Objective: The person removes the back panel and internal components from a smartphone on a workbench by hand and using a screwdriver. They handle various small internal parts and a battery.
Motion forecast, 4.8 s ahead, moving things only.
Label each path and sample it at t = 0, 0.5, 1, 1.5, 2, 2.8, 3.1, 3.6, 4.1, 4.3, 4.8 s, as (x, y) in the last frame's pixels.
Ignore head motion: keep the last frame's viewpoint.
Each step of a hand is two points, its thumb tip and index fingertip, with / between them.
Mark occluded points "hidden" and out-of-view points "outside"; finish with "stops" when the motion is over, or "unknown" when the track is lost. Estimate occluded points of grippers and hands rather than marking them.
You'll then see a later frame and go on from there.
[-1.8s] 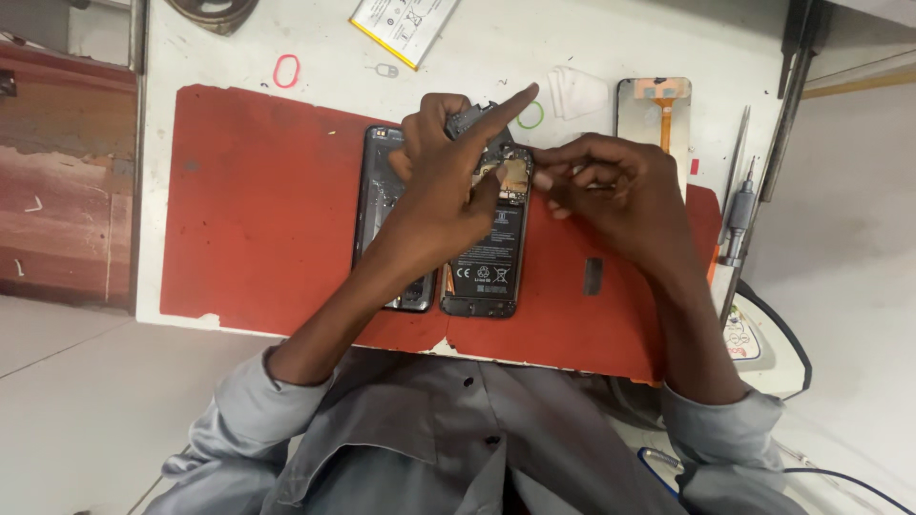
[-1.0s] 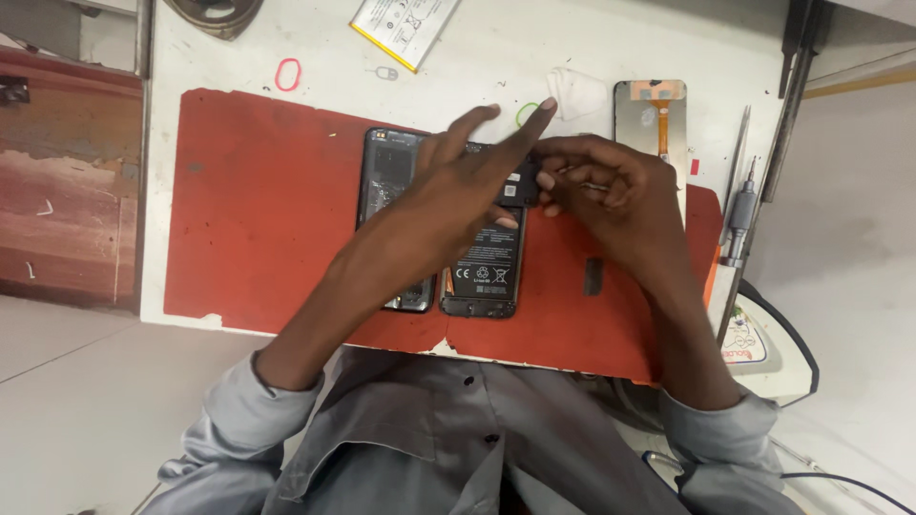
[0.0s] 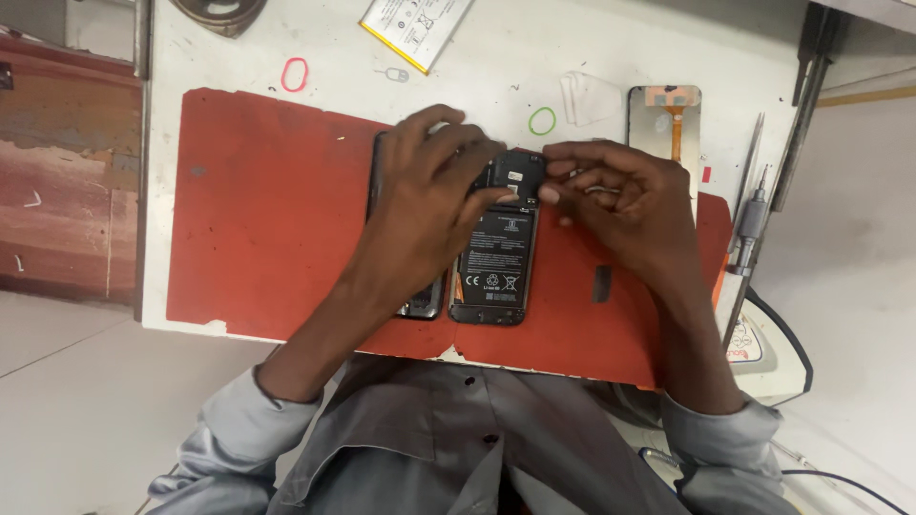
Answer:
black motherboard cover with camera lenses: (504, 177) (499, 173) (506, 174) (509, 182) (519, 187) (513, 187) (512, 189) (513, 196) (501, 187) stops
dark phone back panel: (424, 296) (424, 296) (424, 296) (424, 296) (424, 296) (424, 296) (424, 296) (424, 296) (424, 296) (424, 296) (421, 219)
left hand: (510, 199)/(499, 147) (485, 189)/(474, 131) (489, 189)/(476, 143) (480, 181)/(477, 139) (486, 197)/(494, 181) (476, 196)/(490, 160) (476, 204)/(485, 167) (486, 205)/(483, 165) (478, 184)/(482, 156) (449, 163)/(456, 144) (461, 233)/(450, 173)
right hand: (548, 189)/(547, 149) (536, 197)/(534, 152) (544, 189)/(547, 154) (545, 180)/(537, 154) (569, 198)/(561, 156) (563, 186)/(564, 148) (563, 186)/(564, 148) (511, 195)/(546, 155) (551, 182)/(539, 156) (559, 181)/(548, 157) (546, 189)/(559, 155)

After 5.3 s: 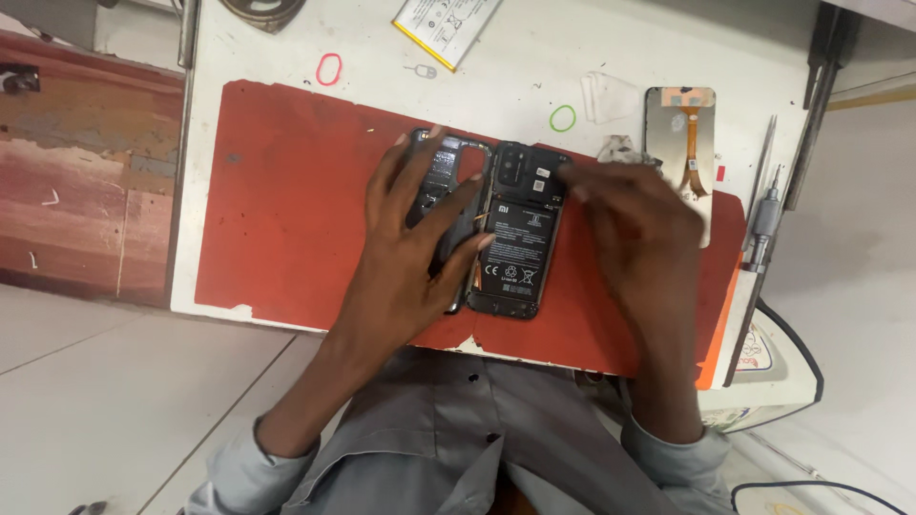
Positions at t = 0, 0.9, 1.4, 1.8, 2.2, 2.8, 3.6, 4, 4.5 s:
dark phone back panel: (442, 219) (429, 275) stops
gray precision screwdriver: (766, 219) (794, 215) (684, 191) (652, 104) (587, 102) (546, 134) (537, 138) (530, 144) (539, 145)
left hand: (489, 242)/(477, 183) (373, 151)/(375, 154) (418, 147)/(399, 164) (438, 163)/(414, 171) (471, 201)/(468, 173) stops
right hand: (594, 200)/(573, 173) (793, 227)/(800, 230) (714, 182)/(718, 178) (636, 116)/(713, 22) (583, 118)/(631, 43) (560, 136)/(547, 88) (562, 151)/(532, 99) (557, 154)/(527, 119) (551, 166)/(520, 123)

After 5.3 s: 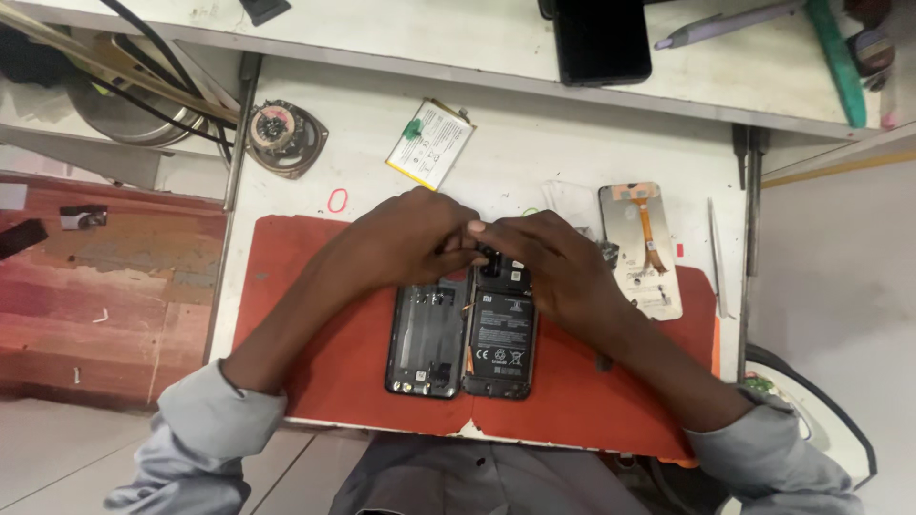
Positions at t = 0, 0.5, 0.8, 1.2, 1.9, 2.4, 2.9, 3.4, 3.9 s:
gray precision screwdriver: (496, 240) (494, 241) (490, 240) (508, 224) (510, 217) (484, 239) (489, 234) (485, 239) (495, 236)
left hand: (471, 266)/(453, 250) (473, 275)/(456, 240) (472, 278)/(463, 240) (466, 274)/(471, 237) (458, 271)/(472, 234) (460, 266)/(476, 220) (458, 267)/(469, 232) stops
right hand: (507, 262)/(477, 224) (509, 261)/(478, 220) (517, 250)/(477, 220) (523, 237)/(504, 190) (527, 225)/(526, 166) (516, 246)/(475, 214) (505, 246)/(478, 206) (521, 245)/(474, 222) (521, 249)/(487, 216)

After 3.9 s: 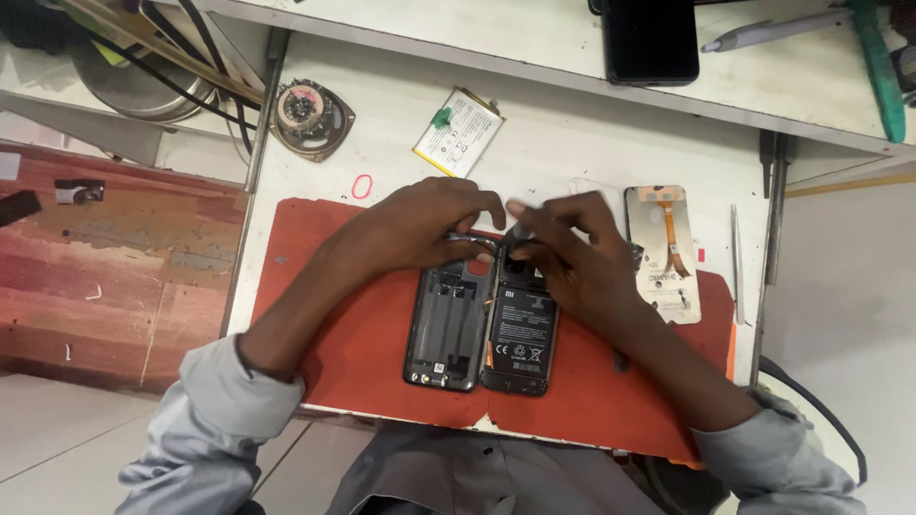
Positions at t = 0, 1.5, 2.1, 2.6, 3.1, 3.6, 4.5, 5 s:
right hand: (543, 248)/(515, 211) (536, 251)/(525, 204) (528, 261)/(510, 223) (541, 251)/(518, 217) (540, 252)/(511, 223) (520, 262)/(519, 211) (537, 247)/(547, 180) (541, 242)/(540, 186)

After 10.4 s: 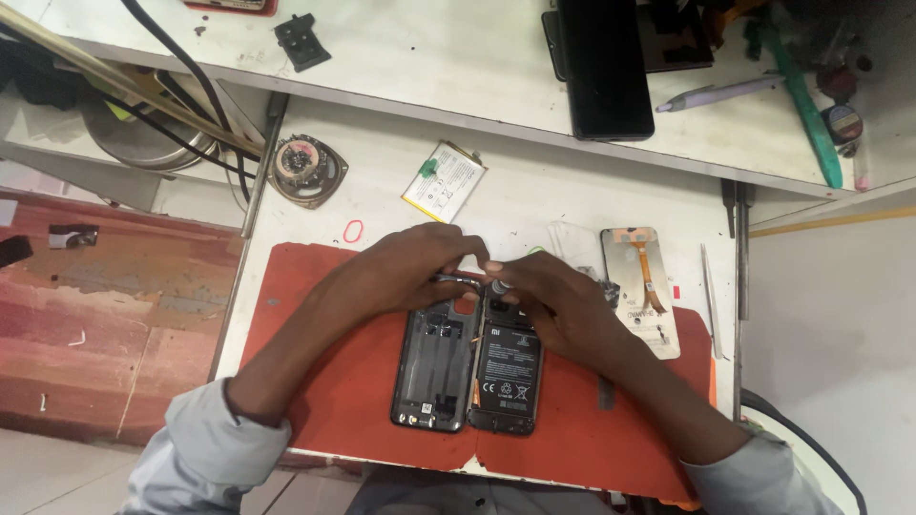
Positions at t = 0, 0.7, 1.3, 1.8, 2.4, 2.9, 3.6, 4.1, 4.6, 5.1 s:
right hand: (515, 297)/(492, 266) (508, 307)/(485, 279) (512, 305)/(485, 276) (507, 296)/(495, 267) (509, 294)/(507, 226) (518, 306)/(482, 278) (505, 314)/(479, 287) (506, 311)/(478, 287) (522, 307)/(482, 280) (507, 310)/(481, 278)

